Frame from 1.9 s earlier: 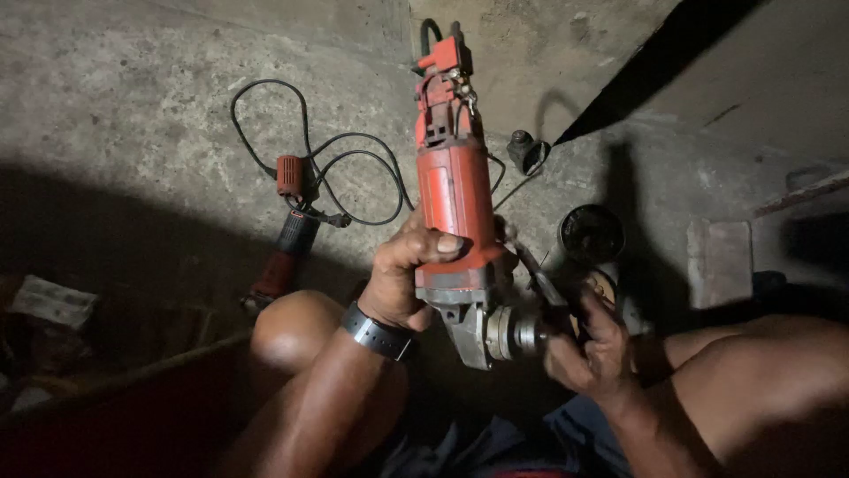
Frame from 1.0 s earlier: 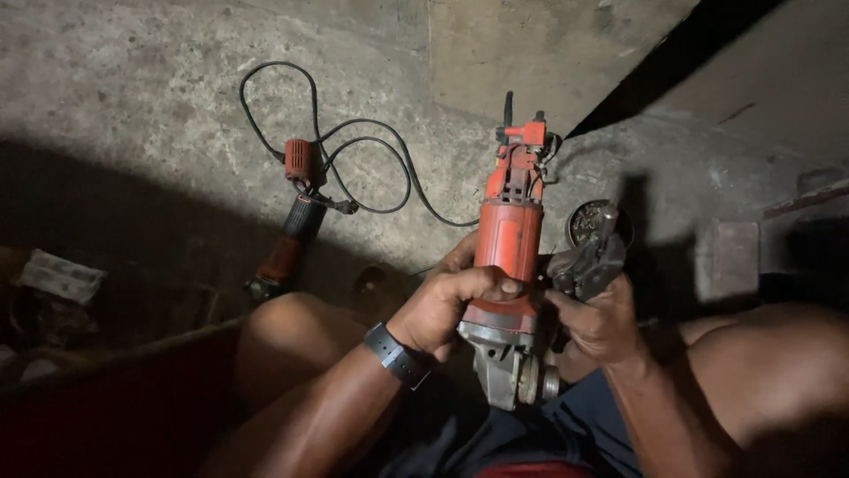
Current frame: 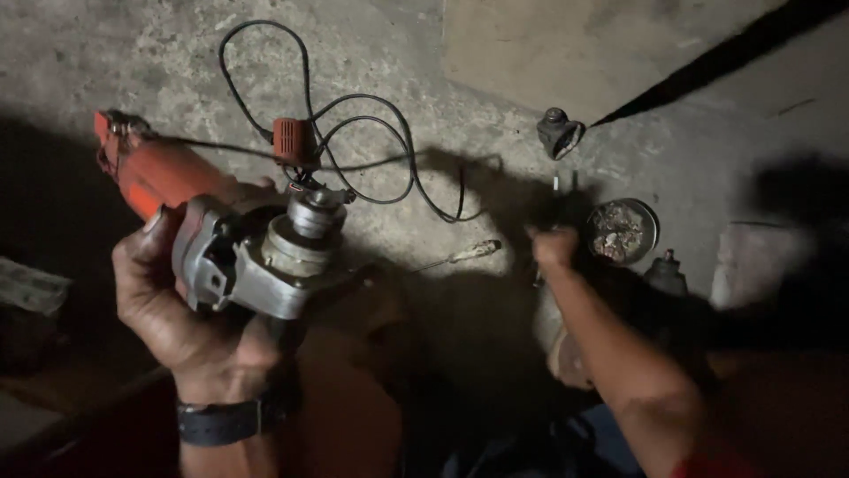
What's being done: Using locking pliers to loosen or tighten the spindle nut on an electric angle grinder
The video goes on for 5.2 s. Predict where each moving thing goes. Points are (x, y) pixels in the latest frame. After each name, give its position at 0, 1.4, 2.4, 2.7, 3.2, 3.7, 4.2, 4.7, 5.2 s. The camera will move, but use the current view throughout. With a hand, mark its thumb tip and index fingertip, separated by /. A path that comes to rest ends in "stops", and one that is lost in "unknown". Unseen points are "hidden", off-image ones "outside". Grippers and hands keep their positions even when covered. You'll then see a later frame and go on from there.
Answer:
orange angle grinder with exposed wiring: (212, 219) (461, 157) (482, 163) (484, 162) (482, 164) (498, 160) (515, 164) (532, 174) (568, 176)
metal locking pliers: (557, 219) (666, 310) (663, 342) (659, 337) (655, 339) (681, 373) (655, 348) (673, 384) (713, 450)
left hand: (155, 225)/(181, 263) (479, 154)/(455, 133) (508, 192)/(485, 149) (510, 191)/(485, 150) (508, 196)/(486, 147) (530, 203)/(499, 141) (548, 217)/(505, 135) (565, 228)/(525, 134) (589, 232)/(572, 150)
right hand: (530, 227)/(548, 234) (648, 363)/(681, 301) (656, 365)/(666, 338) (652, 370)/(648, 368) (649, 388)/(664, 320) (710, 390)/(653, 376) (616, 422)/(672, 293) (683, 409)/(631, 398) (727, 461)/(695, 339)

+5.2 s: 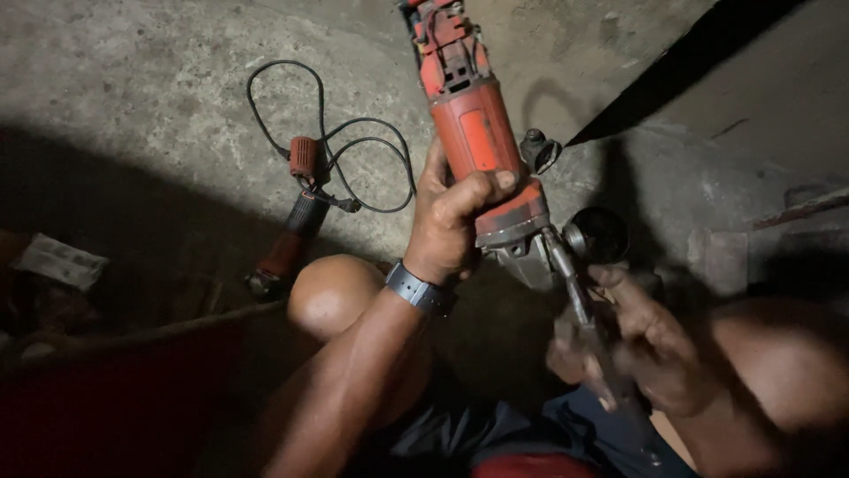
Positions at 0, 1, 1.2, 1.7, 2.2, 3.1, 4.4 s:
orange angle grinder with exposed wiring: (480, 146) (483, 150) (484, 151) (498, 160) (527, 187) (545, 205) (535, 198)
metal locking pliers: (600, 353) (600, 370) (591, 354) (600, 368) (576, 391) (576, 403) (605, 413)
left hand: (495, 183)/(485, 131) (499, 190)/(481, 128) (502, 190)/(488, 138) (514, 204)/(504, 146) (536, 236)/(530, 175) (551, 254)/(542, 185) (539, 239)/(537, 183)
right hand: (606, 357)/(586, 272) (611, 309)/(572, 297) (568, 373)/(586, 286) (620, 342)/(571, 326) (593, 359)/(587, 331) (554, 432)/(584, 368) (623, 425)/(570, 376)

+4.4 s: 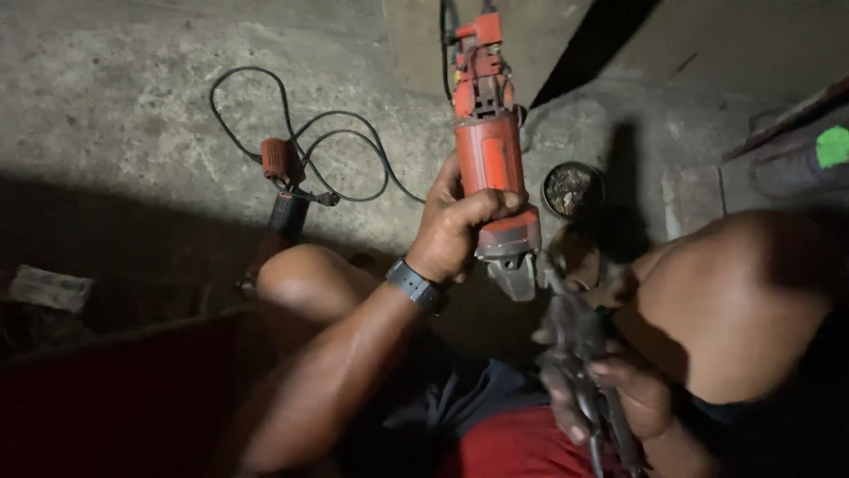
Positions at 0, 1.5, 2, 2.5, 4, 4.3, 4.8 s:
orange angle grinder with exposed wiring: (491, 162) (411, 131) (390, 133) (388, 118) (399, 119) stops
metal locking pliers: (581, 361) hidden (581, 282) (550, 270) (557, 268) stops
left hand: (499, 202)/(492, 147) (418, 141)/(406, 123) (392, 143)/(401, 136) (396, 140)/(393, 118) (418, 150)/(406, 115) stops

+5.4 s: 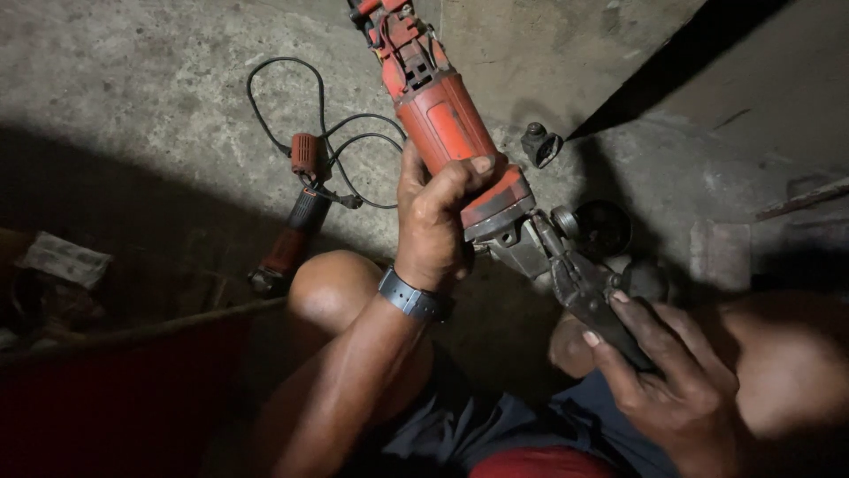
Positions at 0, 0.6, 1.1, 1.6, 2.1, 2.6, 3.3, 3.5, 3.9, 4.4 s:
orange angle grinder with exposed wiring: (452, 138) (457, 140) (475, 143) (495, 150) (485, 151) (491, 154) (511, 161) (506, 162) (495, 160) (485, 159)
metal locking pliers: (594, 303) (587, 322) (598, 332) (599, 357) (591, 334) (606, 377) (620, 391) (595, 375) (593, 413) (647, 304)
left hand: (469, 172)/(455, 130) (486, 182)/(456, 119) (499, 186)/(471, 123) (508, 196)/(497, 132) (496, 183)/(484, 139) (510, 199)/(491, 137) (523, 210)/(515, 148) (521, 209)/(518, 147) (501, 189)/(508, 158) (489, 175)/(497, 151)
right hand: (608, 319)/(593, 327) (610, 334)/(566, 320) (598, 383)/(594, 292) (616, 376)/(588, 337) (583, 377)/(602, 302) (627, 336)/(577, 343) (625, 373)/(580, 343) (609, 354)/(570, 336) (580, 464)/(584, 354) (616, 337)/(661, 265)

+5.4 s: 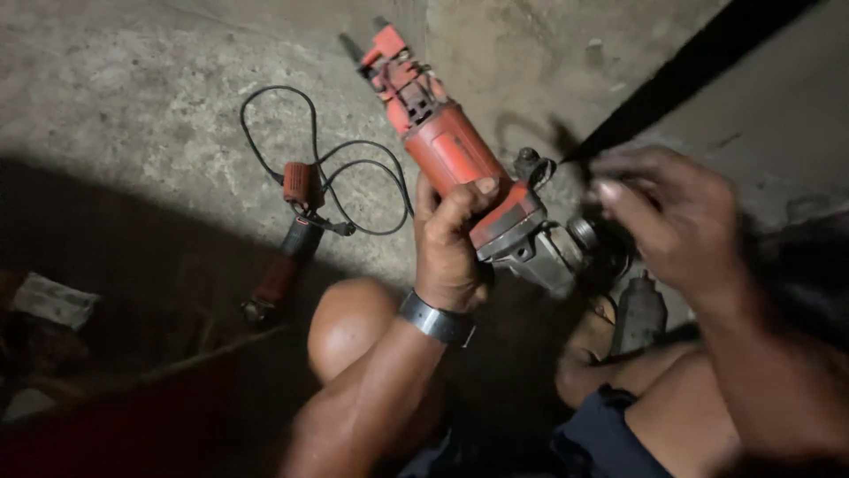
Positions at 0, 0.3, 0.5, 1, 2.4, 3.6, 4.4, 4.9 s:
orange angle grinder with exposed wiring: (460, 167) (426, 154) (420, 152) (414, 157) (379, 151) (372, 149) (373, 146) (379, 144)
metal locking pliers: hidden hidden hidden hidden (603, 258) (578, 248) (575, 249) (577, 277)
left hand: (474, 196)/(467, 162) (456, 185)/(432, 150) (456, 184)/(425, 147) (442, 174)/(417, 159) (389, 164)/(388, 151) (394, 171)/(375, 148) (398, 172)/(379, 143) (421, 177)/(372, 132)
right hand: (599, 199)/(594, 172) (541, 216)/(546, 191) (535, 208)/(540, 193) (553, 184)/(549, 176) (606, 270)/(618, 244) (595, 285)/(605, 241) (596, 279)/(597, 254) (604, 323)/(588, 255)

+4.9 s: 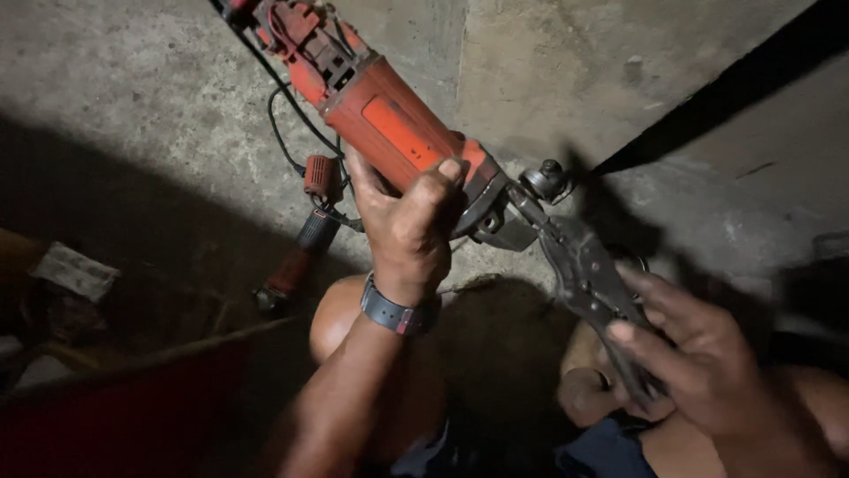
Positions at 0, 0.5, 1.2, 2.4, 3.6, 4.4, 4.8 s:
orange angle grinder with exposed wiring: (401, 135) (426, 132) (464, 146) (451, 142) (488, 154) (471, 114) (538, 82)
metal locking pliers: (597, 289) (596, 297) (597, 339) (592, 318) (603, 369) (616, 279) (666, 284)
left hand: (442, 173)/(394, 122) (462, 175)/(411, 109) (482, 197)/(467, 126) (488, 193)/(440, 111) (506, 208)/(492, 135) (509, 161)/(472, 114) (576, 159)/(501, 78)
right hand: (622, 340)/(610, 267) (605, 351)/(610, 289) (623, 359)/(597, 333) (610, 326)/(586, 294) (606, 334)/(584, 299) (590, 313)/(616, 252) (623, 299)/(676, 252)

